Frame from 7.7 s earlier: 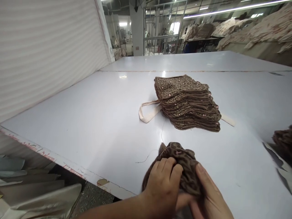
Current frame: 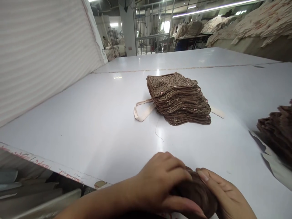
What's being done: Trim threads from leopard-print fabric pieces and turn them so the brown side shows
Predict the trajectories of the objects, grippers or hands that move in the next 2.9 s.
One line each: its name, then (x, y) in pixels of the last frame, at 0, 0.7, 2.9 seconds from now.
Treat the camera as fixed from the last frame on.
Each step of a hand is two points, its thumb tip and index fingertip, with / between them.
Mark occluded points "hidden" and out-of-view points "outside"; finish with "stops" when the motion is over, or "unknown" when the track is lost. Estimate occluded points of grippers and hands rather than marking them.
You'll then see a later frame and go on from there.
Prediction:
leopard-print and brown fabric piece: (197, 192) (183, 181) (172, 167)
left hand: (192, 192)/(191, 183) (169, 171)/(177, 174) (172, 177)/(165, 175)

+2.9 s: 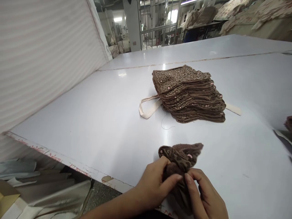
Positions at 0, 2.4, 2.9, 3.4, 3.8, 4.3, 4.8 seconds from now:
leopard-print and brown fabric piece: (180, 167) (177, 181) (182, 186) (179, 175) (179, 177) (179, 174) (175, 196)
left hand: (180, 178)/(173, 175) (182, 172)/(180, 166) (179, 175)/(174, 178) (177, 173)/(177, 179) (178, 169)/(171, 174) (181, 172)/(176, 172) (174, 188)/(192, 191)

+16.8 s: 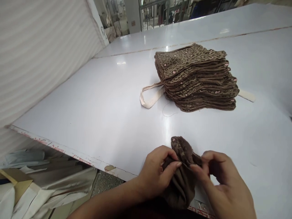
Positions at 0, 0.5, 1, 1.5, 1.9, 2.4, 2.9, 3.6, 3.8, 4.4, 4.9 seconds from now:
leopard-print and brown fabric piece: (182, 172) (187, 174) (186, 170) (189, 173) (185, 169) (186, 169) (194, 163) (187, 175) (188, 177) (188, 174) (196, 186)
left hand: (179, 163)/(179, 163) (181, 181)/(188, 181) (181, 176)/(177, 167) (177, 164)/(177, 163) (181, 177)/(180, 181) (170, 159)/(175, 164) (187, 174)/(184, 172) (180, 181)/(185, 188) (185, 194)/(192, 199) (174, 169)/(180, 168) (190, 181)/(188, 182)
right hand: (190, 159)/(195, 157) (195, 157)/(202, 176) (191, 156)/(196, 172) (192, 170)/(193, 164) (195, 164)/(194, 169) (192, 171)/(192, 170) (197, 164)/(196, 168) (200, 183)/(197, 169) (196, 181)/(191, 170) (208, 182)/(206, 186) (212, 164)/(209, 167)

